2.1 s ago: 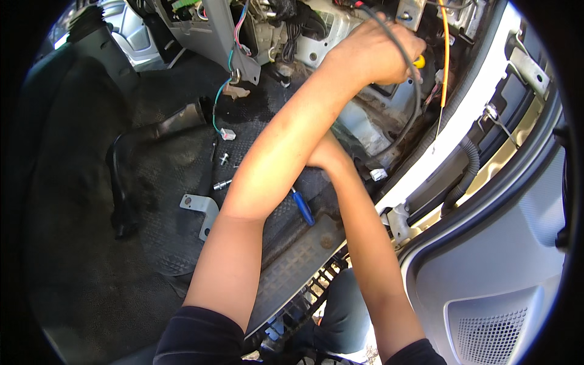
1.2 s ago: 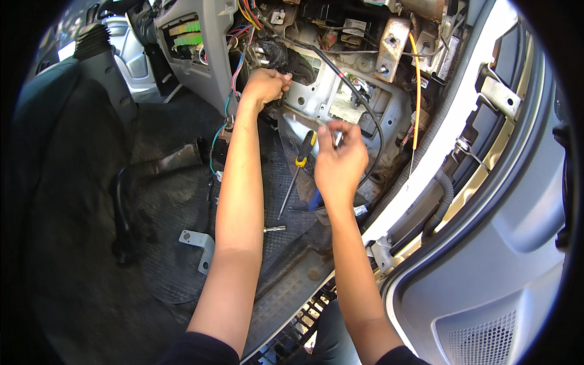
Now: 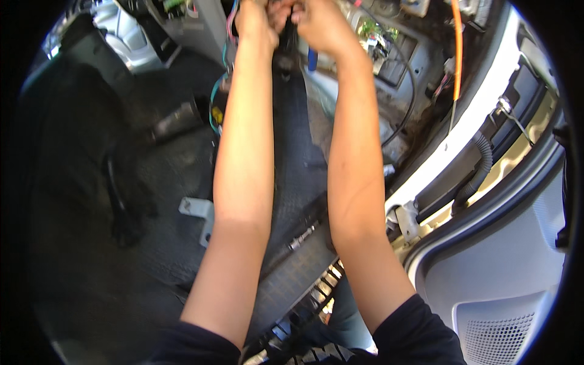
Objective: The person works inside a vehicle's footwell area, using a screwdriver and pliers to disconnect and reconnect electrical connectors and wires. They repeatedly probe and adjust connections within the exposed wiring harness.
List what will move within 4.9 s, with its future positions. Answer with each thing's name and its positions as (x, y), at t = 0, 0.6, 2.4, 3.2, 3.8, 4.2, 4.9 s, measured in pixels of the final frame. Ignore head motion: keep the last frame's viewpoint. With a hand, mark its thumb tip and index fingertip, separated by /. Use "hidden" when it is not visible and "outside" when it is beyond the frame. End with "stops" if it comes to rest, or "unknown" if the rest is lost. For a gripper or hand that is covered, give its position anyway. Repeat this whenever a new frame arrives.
blue-handled ratchet wrench: (312, 53) (282, 47) (307, 13) (303, 14) (325, 24) (328, 27) (343, 39)
left hand: outside (278, 3)/(280, 6) (277, 1)/outside (258, 7)/(263, 7) (262, 2)/(265, 4) (260, 2)/(263, 5) (254, 6)/(262, 9)
right hand: (292, 19)/(285, 9) (292, 6)/(286, 16) (291, 5)/(303, 11) (288, 8)/(297, 8) (311, 14)/(319, 20) (311, 15)/(318, 20) (326, 27)/(333, 31)

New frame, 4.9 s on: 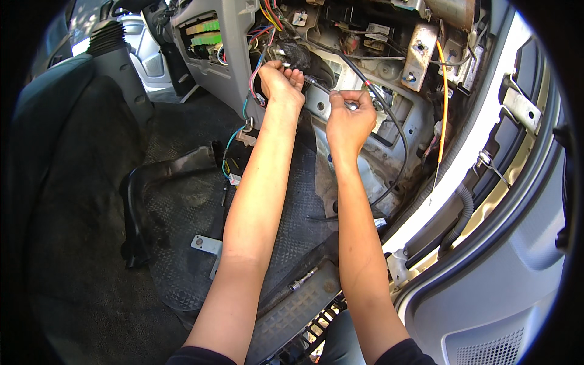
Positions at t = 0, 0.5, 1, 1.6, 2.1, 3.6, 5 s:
blue-handled ratchet wrench: (349, 105) (350, 107) (350, 107) (353, 108) (329, 123) (303, 208) (303, 208)
left hand: (275, 62)/(281, 66) (276, 61)/(280, 65) (276, 62)/(280, 63) (271, 68)/(277, 72) (309, 97)/(292, 91) (286, 62)/(292, 60) (286, 61)/(291, 57)
right hand: (336, 92)/(342, 97) (338, 93)/(342, 97) (336, 94)/(341, 99) (340, 98)/(344, 101) (327, 110)/(332, 111) (277, 55)/(289, 59) (273, 53)/(294, 48)

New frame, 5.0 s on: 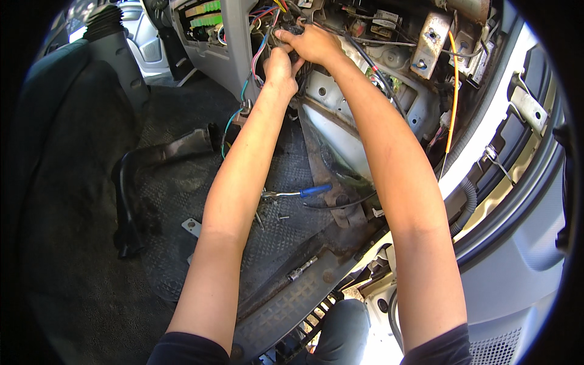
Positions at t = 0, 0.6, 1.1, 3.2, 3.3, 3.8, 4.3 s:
left hand: (288, 44)/(294, 40) (277, 35)/(289, 35) (269, 34)/(286, 40) (281, 43)/(290, 43) stops
right hand: (275, 35)/(297, 31) (267, 34)/(287, 33) (267, 33)/(281, 32) (277, 35)/(297, 25) stops

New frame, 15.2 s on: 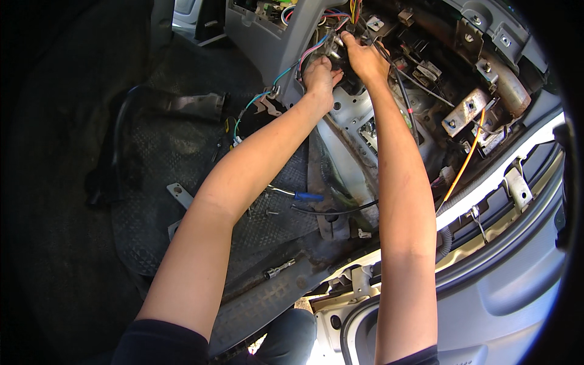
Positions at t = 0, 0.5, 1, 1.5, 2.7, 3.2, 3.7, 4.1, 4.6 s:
black wrapped wiring harness connector: (339, 50) (338, 51) (342, 49) (332, 43) (330, 39) (333, 43) (327, 42) (332, 44) (337, 46)
left hand: (329, 57)/(330, 58) (329, 60)/(324, 55) (327, 60)/(322, 56) (325, 58)/(330, 55) (319, 54)/(335, 45) (323, 55)/(334, 52) (323, 51)/(339, 48) (323, 50)/(343, 45) (326, 56)/(340, 52)
right hand: (344, 33)/(355, 48) (343, 35)/(353, 44) (342, 51)/(352, 37) (337, 53)/(339, 33) (331, 51)/(338, 36) (331, 53)/(340, 34) (329, 49)/(340, 39) (330, 46)/(338, 42) (331, 58)/(340, 33)

